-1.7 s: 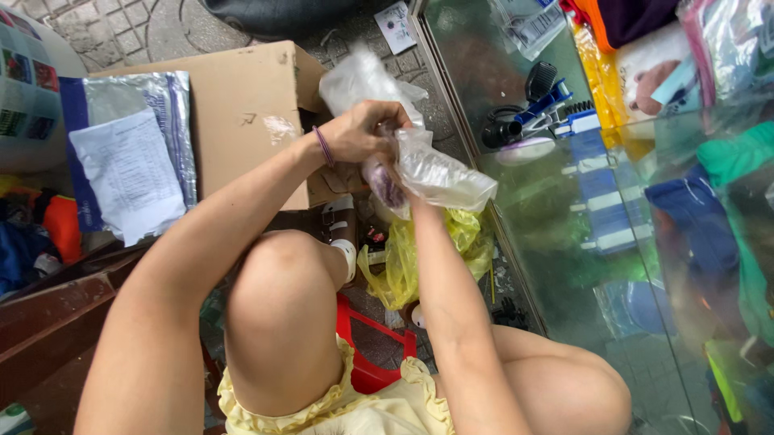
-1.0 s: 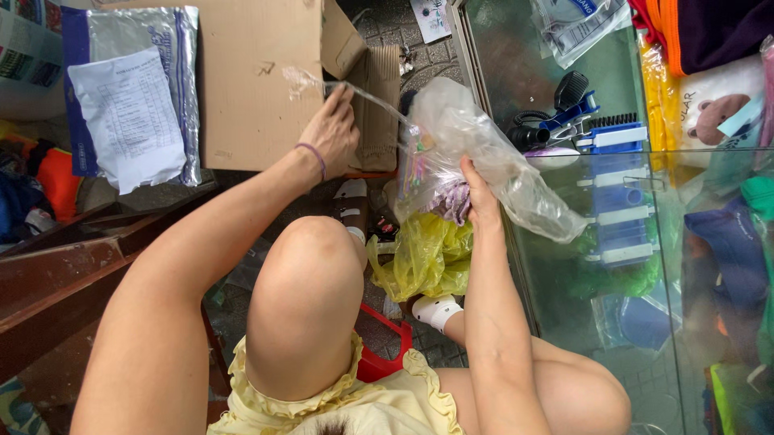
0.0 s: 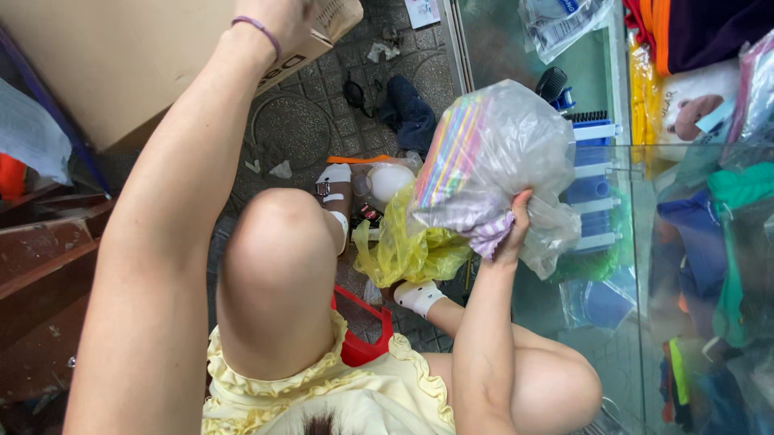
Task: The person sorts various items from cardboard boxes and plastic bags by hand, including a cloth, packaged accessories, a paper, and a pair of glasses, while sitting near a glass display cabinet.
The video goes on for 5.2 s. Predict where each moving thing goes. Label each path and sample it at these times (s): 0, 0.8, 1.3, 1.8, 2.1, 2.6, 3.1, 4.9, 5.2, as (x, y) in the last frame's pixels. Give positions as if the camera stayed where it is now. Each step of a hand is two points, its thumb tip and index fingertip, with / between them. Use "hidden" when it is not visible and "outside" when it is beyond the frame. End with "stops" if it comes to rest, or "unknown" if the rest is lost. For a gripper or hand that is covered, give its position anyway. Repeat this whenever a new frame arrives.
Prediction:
purple and white striped cloth: (490, 232) (523, 340) (497, 366) (497, 250) (458, 242) (489, 201) (535, 141) (477, 230) (402, 259)
yellow plastic bag: (409, 245) (428, 211) (461, 198) (442, 200) (491, 205) (514, 187) hidden hidden hidden
clear plastic bag with colorful stripes: (496, 163) (551, 300) (501, 296) (521, 235) (492, 241) (421, 170) hidden hidden hidden
brown cardboard box: (157, 54) (315, 99) stops
white printed paper sheet: (30, 135) (99, 114) stops
left hand: (312, 20)/(300, 13) (384, 193)/(382, 192) (438, 167)/(463, 144) (454, 176)/(446, 170) (517, 220)/(525, 202) (487, 164)/(536, 137) unknown
right hand: (531, 191)/(511, 168) (558, 310)/(587, 308) (511, 315)/(518, 297) (546, 242)/(531, 225) (480, 198)/(472, 185) (414, 195)/(446, 161) (509, 151)/(535, 88) (494, 211)/(488, 211) (402, 238)/(410, 221)

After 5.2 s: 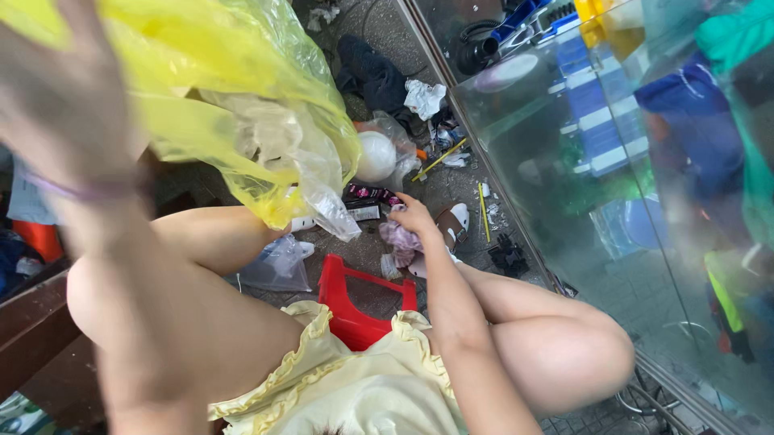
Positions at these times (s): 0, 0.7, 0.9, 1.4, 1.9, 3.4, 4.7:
purple and white striped cloth: (400, 234) (413, 228) (392, 226) (450, 217) (454, 226) (421, 176) (451, 148)
yellow plastic bag: hidden (199, 110) (188, 101) (229, 125) (243, 99) stops
clear plastic bag with colorful stripes: hidden (296, 169) (291, 150) (301, 153) (313, 156) stops
small black and pink packets: (369, 199) (363, 212) (377, 192) (440, 198) (426, 173) outside hidden
white round item in clear bag: (374, 156) (374, 156) (374, 156) hidden hidden hidden (395, 173)
right hand: (392, 214)/(398, 194) (375, 221)/(380, 212) (383, 210)/(392, 206) (448, 187)/(450, 176) (465, 195)/(459, 179) (432, 143)/(428, 142) (462, 117)/(458, 119)

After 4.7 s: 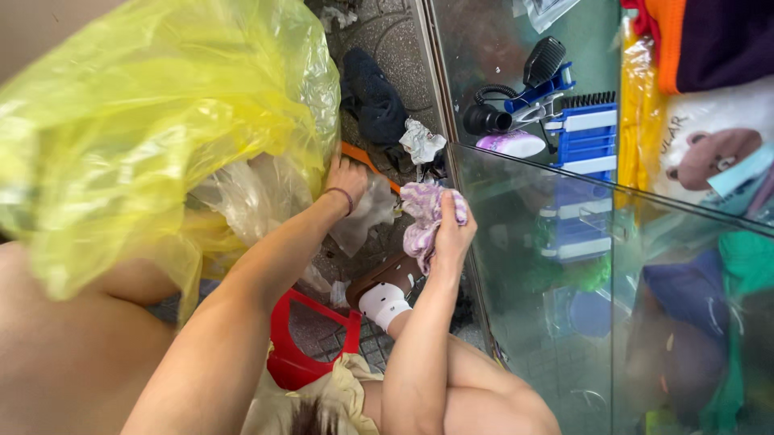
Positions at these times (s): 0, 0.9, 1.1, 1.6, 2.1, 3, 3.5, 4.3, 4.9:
purple and white striped cloth: (427, 217) (414, 261) (423, 253) (439, 201) (416, 186) (437, 195) (399, 207) (447, 212) (478, 304)
white round item in clear bag: (363, 205) (417, 187) (419, 184) (448, 104) outside (597, 2) stops
orange plastic hanger: (363, 161) (363, 161) (363, 161) (363, 161) (363, 161) (363, 161) (380, 172) (289, 32) (326, 173)
dark blue cloth: (373, 99) hidden hidden hidden hidden (387, 104) (395, 92) stops
left hand: (358, 178)/(356, 170) (371, 187)/(370, 160) (374, 159)/(337, 104) (420, 111)/(431, 119) outside (382, 98)/(379, 91) (366, 155)/(365, 150) (328, 90)/(335, 77) (331, 217)/(358, 191)
right hand: (448, 193)/(443, 191) (426, 229)/(443, 204) (443, 218)/(450, 202) (476, 159)/(465, 142) (434, 150)/(429, 143) (454, 170)/(452, 162) (406, 187)/(405, 182) (473, 186)/(473, 173) (534, 291)/(536, 267)

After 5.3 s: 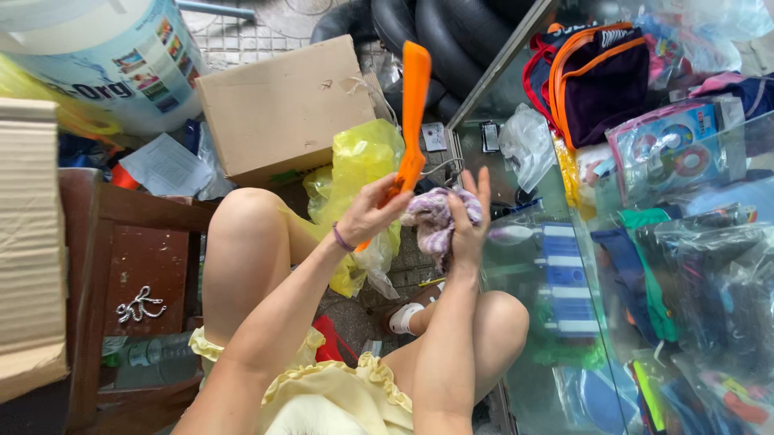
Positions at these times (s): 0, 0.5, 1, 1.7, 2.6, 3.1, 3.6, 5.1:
purple and white striped cloth: (437, 219) (424, 244) (398, 160) (347, 160) (141, 65) (184, 84) (368, 90) (450, 201)
yellow plastic bag: (357, 193) (357, 193) (357, 193) (357, 193) (357, 193) (357, 193) (357, 193) (367, 97)
orange plastic hanger: (411, 145) (419, 134) (386, 171) (291, 87) outside hidden hidden hidden
left hand: (404, 194)/(414, 187) (425, 174)/(417, 170) (396, 216)/(398, 187) (326, 117)/(319, 106) outside/(47, 2) unknown
right hand: (454, 199)/(476, 173) (432, 206)/(441, 192) (404, 148)/(408, 139) (350, 130)/(350, 122) (90, 42)/outside (165, 54)/(163, 43) (384, 72)/(387, 61) (460, 172)/(479, 158)

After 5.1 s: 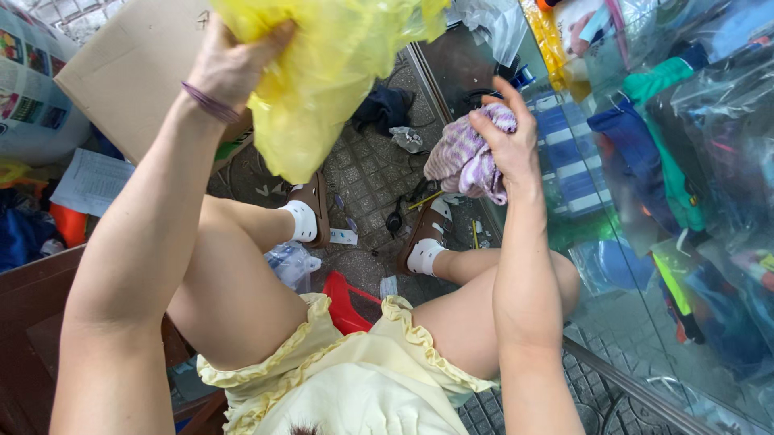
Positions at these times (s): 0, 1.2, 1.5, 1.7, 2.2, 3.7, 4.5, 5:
purple and white striped cloth: (469, 153) (366, 236) (375, 130) (364, 60) outside outside outside outside
yellow plastic bag: (324, 66) (327, 140) (340, 153) (337, 136) (304, 97) (323, 63) (320, 63) (316, 65)
clear plastic bag with colorful stripes: hidden (370, 162) (380, 160) (388, 158) (360, 122) (372, 66) (386, 79) (386, 84)
bunch of crumpled paper scraps: (408, 139) hidden hidden hidden hidden (430, 124) (323, 62) (318, 66)
black cord: (397, 217) hidden hidden hidden hidden (419, 88) (355, 93) (360, 164)
left hand: (289, 33)/(291, 18) (317, 166)/(295, 104) (300, 111)/(305, 74) (320, 66)/(325, 32) outside outside outside outside
right hand: (471, 116)/(489, 86) (346, 227)/(322, 201) (364, 114)/(357, 91) (369, 21)/outside (431, 119)/(437, 109) (410, 141)/(421, 131) (398, 193)/(399, 186) (379, 188)/(377, 184)

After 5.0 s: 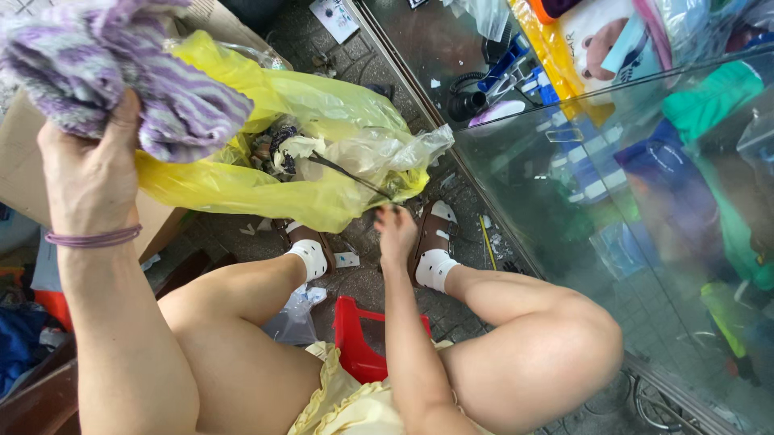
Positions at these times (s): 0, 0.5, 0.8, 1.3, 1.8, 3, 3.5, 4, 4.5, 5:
purple and white striped cloth: (123, 75) (262, 102) (153, 87) (117, 92) (103, 121) (219, 105) (211, 126) (174, 132) (138, 139) (100, 145)
yellow plastic bag: (284, 143) (347, 153) (312, 152) (245, 140) (236, 137) (301, 164) (287, 156) (265, 162) (242, 168) (238, 159)
clear plastic bag with colorful stripes: (377, 152) (383, 149) (379, 144) (348, 148) (321, 152) (310, 154) (332, 142) (321, 147) (310, 152) (300, 138)
bunch of crumpled paper scraps: (288, 147) (289, 141) (290, 138) (284, 137) (279, 137) hidden (285, 125) (273, 136) (261, 148) (242, 138)
black cord: (357, 179) (307, 188) (303, 156) hidden hidden hidden hidden hidden hidden hidden
thin yellow stick: hidden hidden hidden (412, 134) (412, 157) hidden (313, 96) (297, 114) (281, 131) (250, 140)
thin yellow stick: (489, 243) (489, 243) (489, 243) (489, 243) (489, 243) (489, 243) (500, 246) (457, 247) (333, 222) (355, 246)
small clear wrapper: (409, 294) (409, 294) (409, 294) (409, 294) (409, 294) hidden hidden hidden hidden (343, 222)
left hand: (127, 87)/(126, 75) (269, 122)/(262, 111) (176, 108)/(170, 96) (91, 99)/(80, 87) (72, 127)/(77, 119) (211, 108)/(206, 92) (193, 128)/(188, 130) unknown
right hand: (386, 205)/(382, 200) (315, 193)/(319, 169) (430, 151)/(453, 138) (330, 162)/(325, 155) (413, 168)/(414, 152) (419, 172)/(422, 163) (474, 220)/(482, 216) (454, 220)/(466, 212) (333, 225)/(333, 212) (349, 234)/(351, 231)

